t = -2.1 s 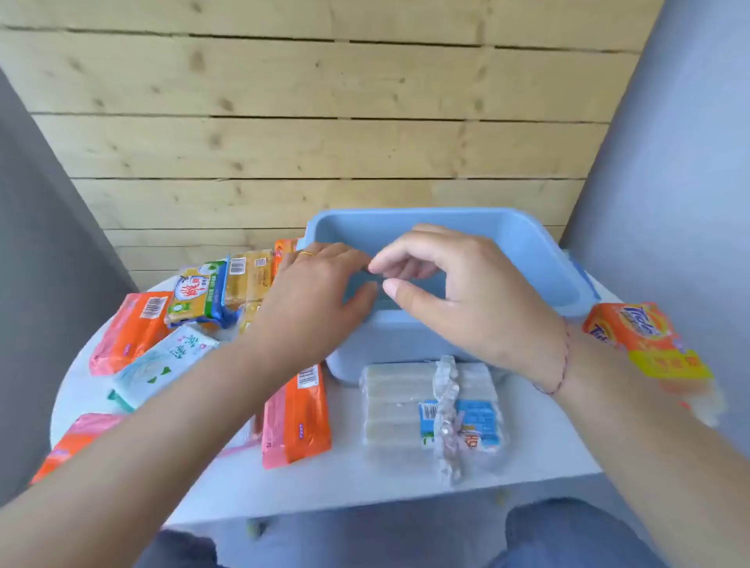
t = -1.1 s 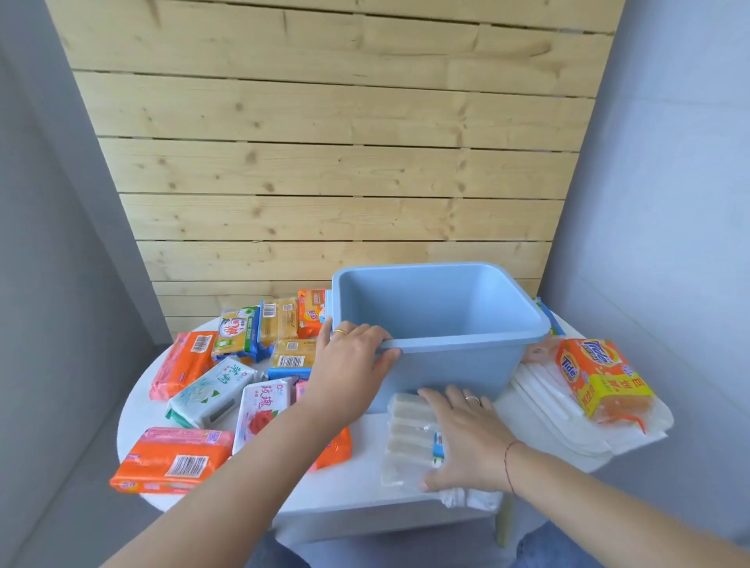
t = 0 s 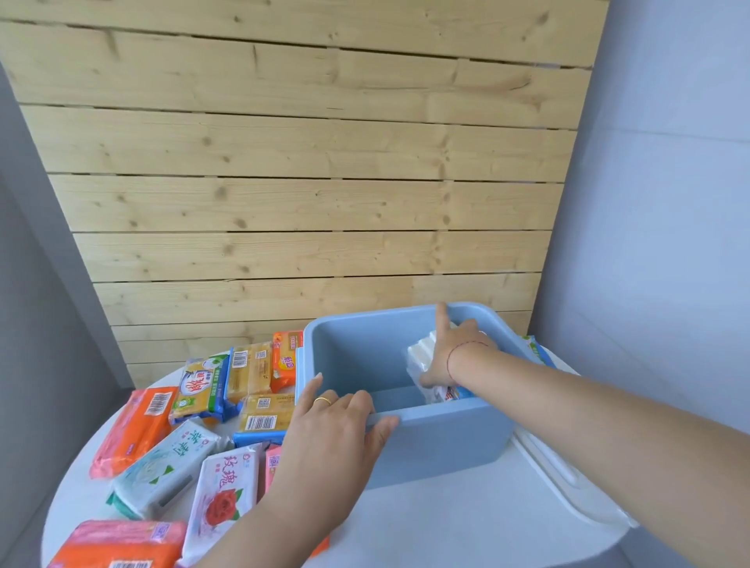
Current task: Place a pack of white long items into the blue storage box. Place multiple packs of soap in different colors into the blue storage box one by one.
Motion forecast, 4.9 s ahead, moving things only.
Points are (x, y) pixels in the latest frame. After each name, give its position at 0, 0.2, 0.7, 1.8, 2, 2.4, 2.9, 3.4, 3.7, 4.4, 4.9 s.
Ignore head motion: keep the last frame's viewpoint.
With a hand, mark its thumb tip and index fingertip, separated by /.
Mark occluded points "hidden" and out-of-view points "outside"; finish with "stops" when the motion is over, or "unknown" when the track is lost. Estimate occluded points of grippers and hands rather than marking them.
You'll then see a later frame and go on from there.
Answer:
clear pack of long white sticks: (434, 368) (434, 370) (484, 454) stops
blue plastic storage box: (410, 390) (410, 390) (410, 390) (410, 390) (410, 390) (410, 390) (410, 390) (410, 390) (423, 396) (438, 459) (444, 458)
amber soap multipack with red logo: (538, 350) (538, 350) (538, 350) (538, 357) (524, 351) (539, 320) (411, 349) (409, 384) (413, 391) (430, 465) (440, 462)
left hand: (391, 411)/(360, 435) (394, 400)/(358, 430) (392, 399)/(357, 435) (378, 361)/(357, 342) (356, 358)/(328, 332) (355, 359)/(330, 334) (417, 331)/(429, 344) (405, 368)/(420, 384) (401, 363)/(420, 400) (424, 423)/(443, 457) (432, 399)/(463, 445)
right hand: (426, 379)/(441, 300) (432, 384)/(442, 300) (470, 357)/(462, 293) (525, 379)/(547, 364) (520, 356)/(535, 345) (525, 313)/(550, 299) (407, 341)/(398, 345) (424, 397)/(429, 404) (433, 409)/(441, 407) (451, 470)/(455, 488) (560, 427)/(593, 379)

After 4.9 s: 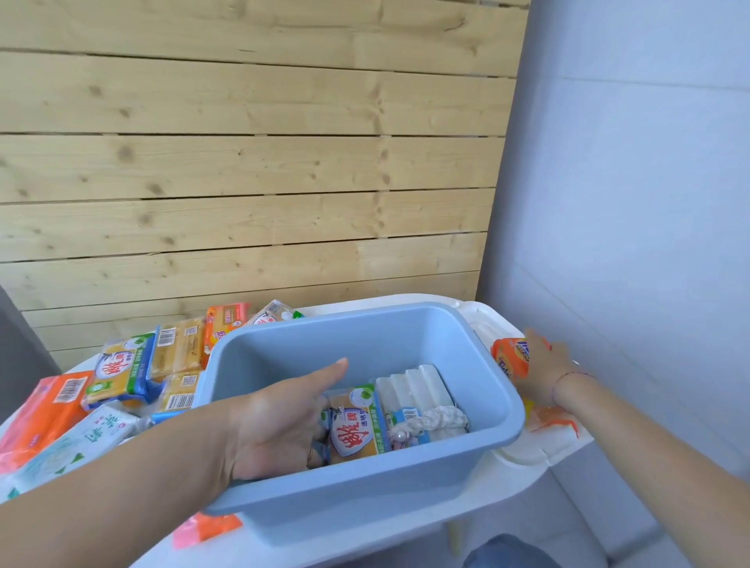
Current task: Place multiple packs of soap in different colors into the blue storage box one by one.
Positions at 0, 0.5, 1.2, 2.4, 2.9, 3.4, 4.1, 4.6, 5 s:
amber soap multipack with red logo: (353, 425) (345, 434) (345, 434) (335, 429) stops
orange Tide soap pack: (525, 377) (467, 272) (277, 414) (281, 417) (269, 431) stops
orange and pink soap pack: (205, 528) (205, 528) (205, 528) (205, 528) (205, 528) (186, 494) (61, 408) (345, 329) (425, 382)
white soap pack with rose picture: (128, 447) (128, 447) (128, 447) (128, 447) (128, 447) (128, 447) (128, 447) (128, 447) (150, 493)
left hand: (349, 362)/(384, 406) (319, 325)/(319, 360) (292, 348)/(313, 371) (285, 448)/(295, 445) (169, 462)/(185, 391) (229, 526)/(232, 409) (132, 450)/(126, 334) (303, 394)/(258, 249) (164, 532)/(200, 420)
right hand: (491, 380)/(525, 332) (455, 260)/(468, 221) (302, 395)/(300, 395) (352, 449)/(340, 398) (239, 347)/(237, 326) (252, 367)/(254, 346) (273, 362)/(270, 350) (333, 317)/(347, 250) (409, 359)/(404, 307)

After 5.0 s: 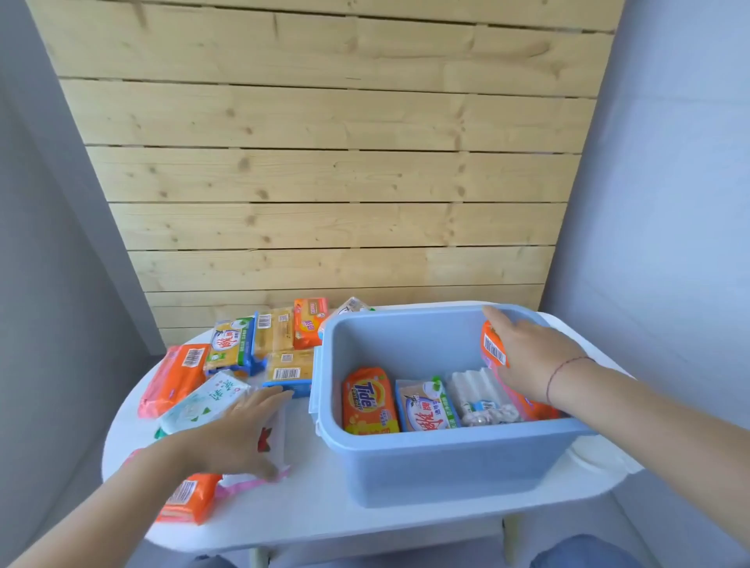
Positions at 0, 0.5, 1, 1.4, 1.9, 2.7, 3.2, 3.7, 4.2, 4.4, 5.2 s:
orange and pink soap pack: (513, 372) (526, 377) (531, 375) (541, 377) (548, 390) hidden hidden (523, 340) stops
white soap pack with rose picture: (265, 445) (268, 439) (399, 315) (522, 376) (509, 374) (477, 387) (487, 378) (514, 383) (494, 329) (492, 331) (492, 352)
orange and pink soap pack: (182, 494) (182, 494) (182, 494) (182, 494) (182, 494) (165, 497) (195, 383) (479, 382) (484, 381) (478, 381) (472, 378)
left hand: (279, 478)/(299, 391) (302, 445)/(293, 359) (418, 345)/(397, 246) (535, 395)/(505, 322) (501, 374)/(477, 298) (199, 533)/(223, 442) (266, 350)/(248, 305) (466, 336)/(457, 363) (442, 331)/(442, 331) (377, 313)/(389, 311) (454, 379)/(466, 380)
right hand: (492, 353)/(486, 307) (511, 361)/(510, 297) (510, 365)/(526, 297) (516, 363)/(527, 308) (489, 367)/(507, 298) (490, 383)/(480, 387) (497, 368)/(468, 369) (488, 351)/(460, 332) (466, 369)/(460, 340) (462, 372)/(450, 336) (466, 380)/(467, 346)

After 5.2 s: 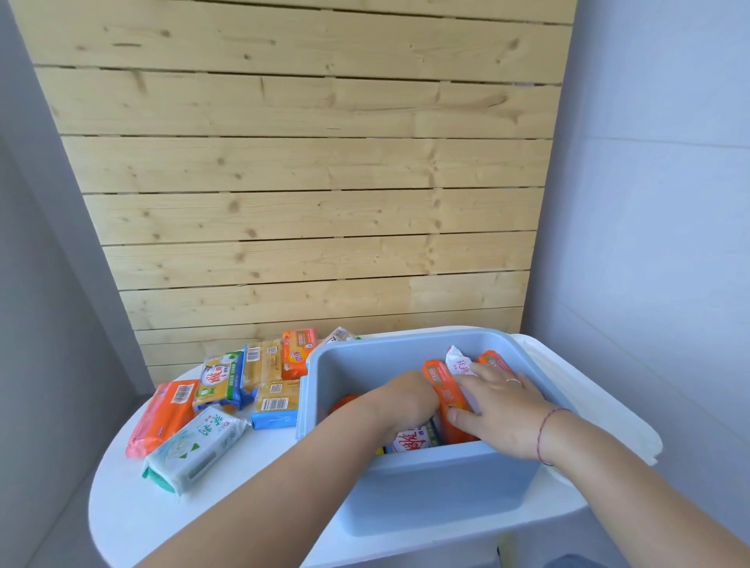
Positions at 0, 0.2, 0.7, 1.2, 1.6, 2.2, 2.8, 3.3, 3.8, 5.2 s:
orange and pink soap pack: (496, 363) (496, 363) (510, 419) (495, 394) (512, 424) (498, 413) (481, 401) stops
white soap pack with rose picture: (464, 375) (459, 359) (477, 389) (471, 387) (474, 386) (475, 396) (477, 405) stops
white and green soap pack: (196, 449) (196, 449) (196, 449) (196, 449) (196, 449) (200, 443) (205, 434) (188, 369) (286, 358) (405, 401)
yellow and blue soap pack: (277, 404) (277, 404) (277, 404) (277, 404) (277, 404) (277, 404) (272, 410) (247, 323) (391, 382) (434, 400)
left hand: (434, 403)/(443, 403) (431, 416)/(458, 413) (466, 430)/(436, 383) (477, 423)/(435, 380) (463, 400)/(441, 391) (228, 433)/(206, 401) (228, 410)/(205, 398) (193, 336)/(205, 353) (293, 319)/(293, 344) (400, 374)/(396, 391)
right hand: (443, 403)/(444, 370) (434, 406)/(434, 370) (494, 420)/(454, 364) (493, 419)/(464, 369) (480, 410)/(456, 356) (257, 410)/(272, 375) (275, 419)/(289, 404) (244, 327)/(259, 322) (379, 378)/(377, 350) (405, 353)/(385, 335)

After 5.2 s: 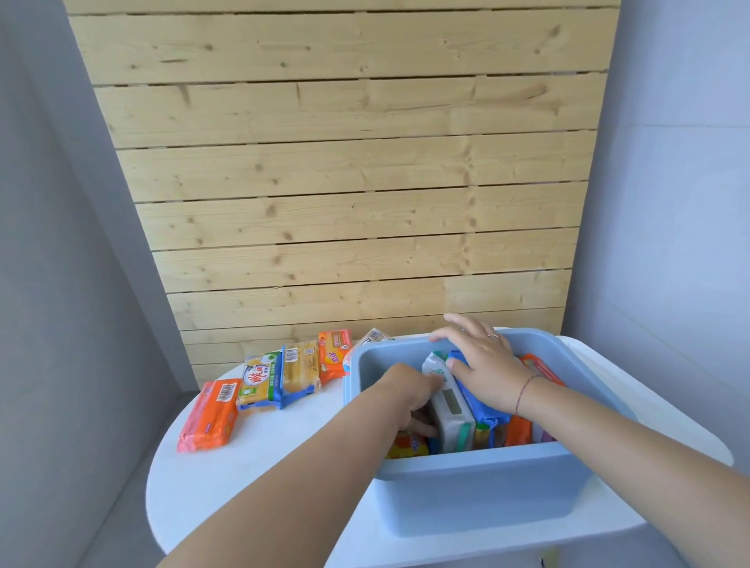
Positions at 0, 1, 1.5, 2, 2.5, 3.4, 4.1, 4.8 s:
white and green soap pack: (448, 404) (447, 419) stops
orange and pink soap pack: (211, 415) (217, 402) (204, 373) (402, 372) (419, 415) (413, 420) (414, 431) (418, 410)
yellow and blue soap pack: (261, 381) (261, 381) (261, 381) (261, 381) (261, 381) (246, 362) (394, 383) (382, 414)
left hand: (443, 376)/(437, 393) (244, 412)/(206, 397) (218, 378)/(197, 377) (405, 350)/(424, 357) (375, 328)/(402, 361) (251, 367)/(250, 375) (391, 374)/(383, 380) (379, 350)/(390, 347)
right hand: (447, 355)/(426, 337) (349, 329)/(352, 333) (327, 350)/(329, 348) (410, 306)/(395, 319) (396, 384)/(396, 384) (385, 374)/(391, 380) (408, 382)/(391, 376) (394, 404)/(376, 361)

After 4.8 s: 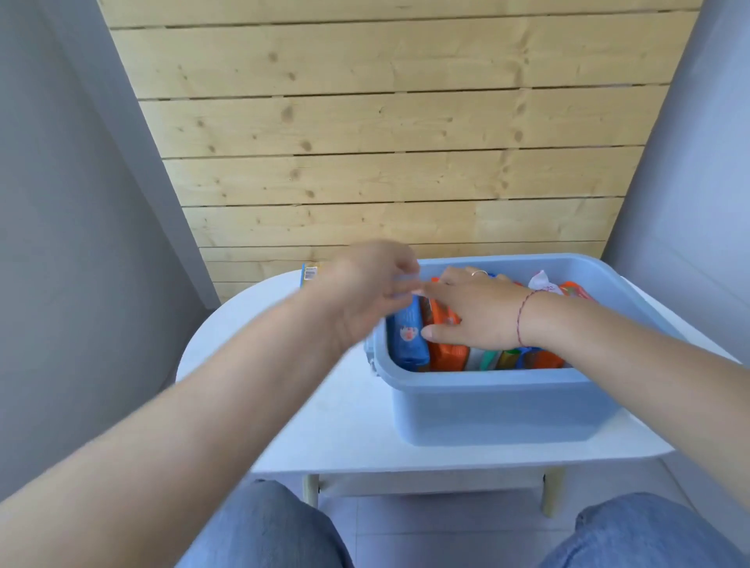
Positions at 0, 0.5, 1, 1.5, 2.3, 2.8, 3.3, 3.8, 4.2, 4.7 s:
yellow soap pack with blue ends: (311, 274) (318, 280) (331, 254) (535, 299) (554, 364) (565, 364) stops
orange and pink soap pack: (353, 277) (353, 277) (353, 277) (353, 277) (353, 277) (354, 278) (340, 289) (424, 270) (496, 339) (466, 343)
left hand: (410, 266)/(423, 262) (352, 300)/(315, 280) (328, 262)/(321, 254) (502, 276)/(528, 290) (379, 238)/(399, 236) (374, 305)/(371, 260) (348, 304)/(353, 297) (383, 254)/(422, 230) (410, 298)/(423, 295) (394, 285)/(406, 258)
right hand: (421, 325)/(403, 282) (442, 315)/(402, 295) (447, 326)/(415, 301) (585, 340)/(538, 294) (576, 360)/(592, 342) (434, 303)/(431, 294) (442, 313)/(434, 300) (445, 289)/(426, 213) (500, 354)/(474, 324) (473, 350)/(455, 315)

